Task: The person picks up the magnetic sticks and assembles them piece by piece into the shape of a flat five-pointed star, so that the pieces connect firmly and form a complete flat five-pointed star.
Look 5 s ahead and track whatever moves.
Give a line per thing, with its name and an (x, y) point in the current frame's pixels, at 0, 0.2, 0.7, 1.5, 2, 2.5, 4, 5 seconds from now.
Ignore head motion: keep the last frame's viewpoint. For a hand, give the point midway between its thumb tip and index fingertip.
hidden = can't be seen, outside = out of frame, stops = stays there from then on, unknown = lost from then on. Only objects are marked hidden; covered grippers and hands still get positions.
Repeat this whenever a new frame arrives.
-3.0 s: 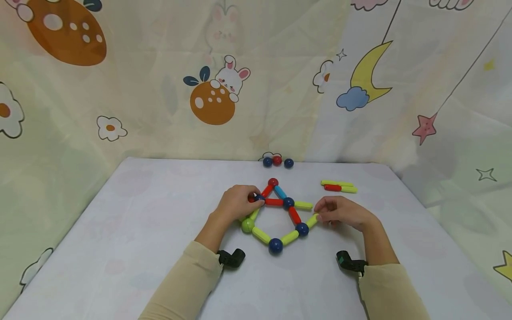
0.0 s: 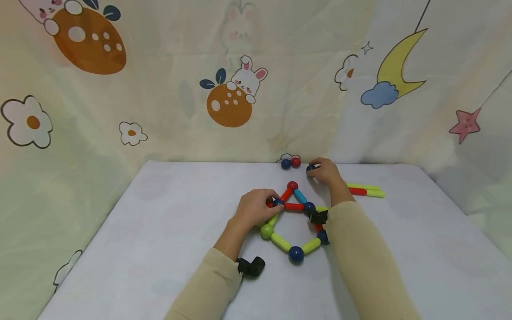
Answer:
dark blue magnetic ball: (311, 169) (311, 167) (314, 157) (327, 175) (341, 190) (351, 211) (342, 215) hidden
right hand: (312, 168) (312, 166) (315, 155) (326, 174) (342, 189) (352, 212) (341, 217) (330, 222)

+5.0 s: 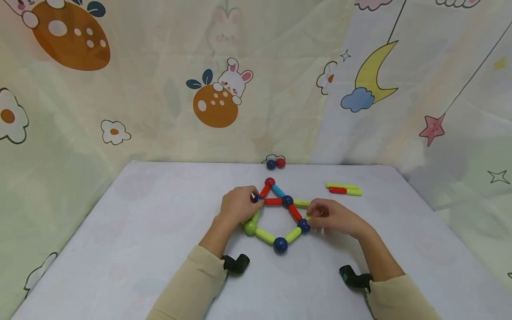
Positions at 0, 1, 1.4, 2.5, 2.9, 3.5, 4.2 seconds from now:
dark blue magnetic ball: hidden (306, 190) (296, 184) (290, 181) (282, 181) stops
left hand: (262, 201) (258, 206) (258, 212) (261, 195) (259, 197) (271, 198) (270, 198)
right hand: (312, 219) (311, 212) (309, 205) (303, 207) (302, 203) (344, 192) (336, 193)

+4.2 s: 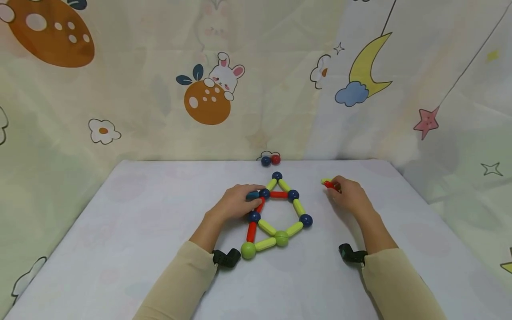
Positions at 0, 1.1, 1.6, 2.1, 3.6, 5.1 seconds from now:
red magnetic stick: (331, 186) (307, 197) stops
red magnetic ball: (276, 159) (276, 159) (276, 159) (276, 159) (276, 159) (290, 155)
right hand: (331, 190) (307, 201) (306, 188) (296, 165) (287, 158) (292, 152)

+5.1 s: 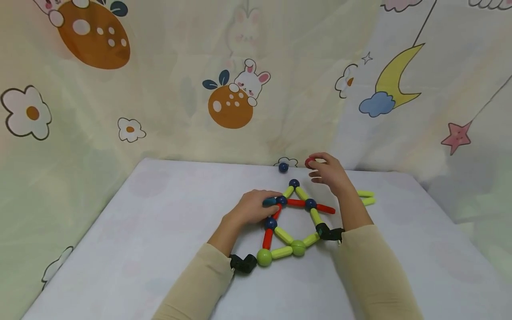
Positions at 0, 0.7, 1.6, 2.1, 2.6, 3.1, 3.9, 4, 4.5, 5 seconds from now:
red magnetic ball: (310, 163) (345, 195) (345, 211) stops
lime green magnetic stick: (368, 201) (368, 201) (368, 201) (369, 202) (375, 209) (367, 210) (336, 223) stops
right hand: (312, 159) (345, 188) (339, 216) (367, 203) (374, 211) (366, 207) (342, 218) (342, 217) (348, 212) (342, 214)

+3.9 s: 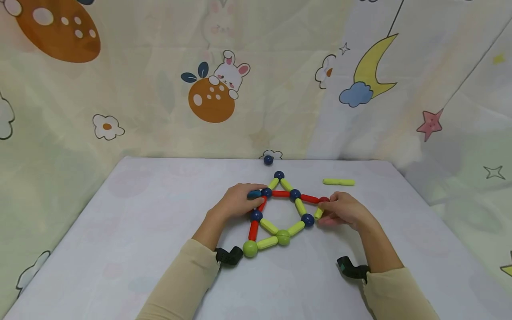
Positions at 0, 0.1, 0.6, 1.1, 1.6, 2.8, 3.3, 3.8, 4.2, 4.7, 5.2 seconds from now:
right hand: (325, 207) (325, 206) (331, 202) (325, 203) (326, 207) (322, 218) (321, 217) (321, 216) (321, 213) (323, 200) (308, 216)

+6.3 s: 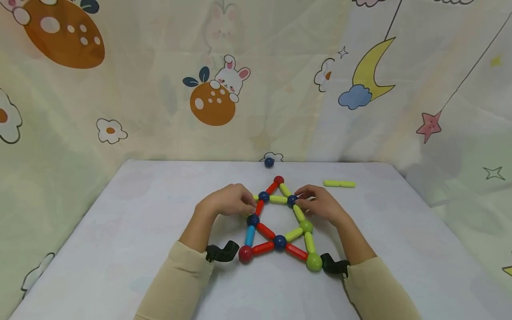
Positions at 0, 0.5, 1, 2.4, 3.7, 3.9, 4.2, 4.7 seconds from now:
lime green magnetic stick: (331, 183) (330, 183) (328, 185) (309, 202) stops
lime green magnetic stick: (347, 184) (347, 184) (347, 184) (347, 184) (339, 193) (336, 195) (339, 196) (329, 209)
left hand: (257, 210) (265, 198) stops
right hand: (300, 198) (333, 183) (334, 187) (337, 184) (344, 196) (338, 198) (340, 197) (331, 211)

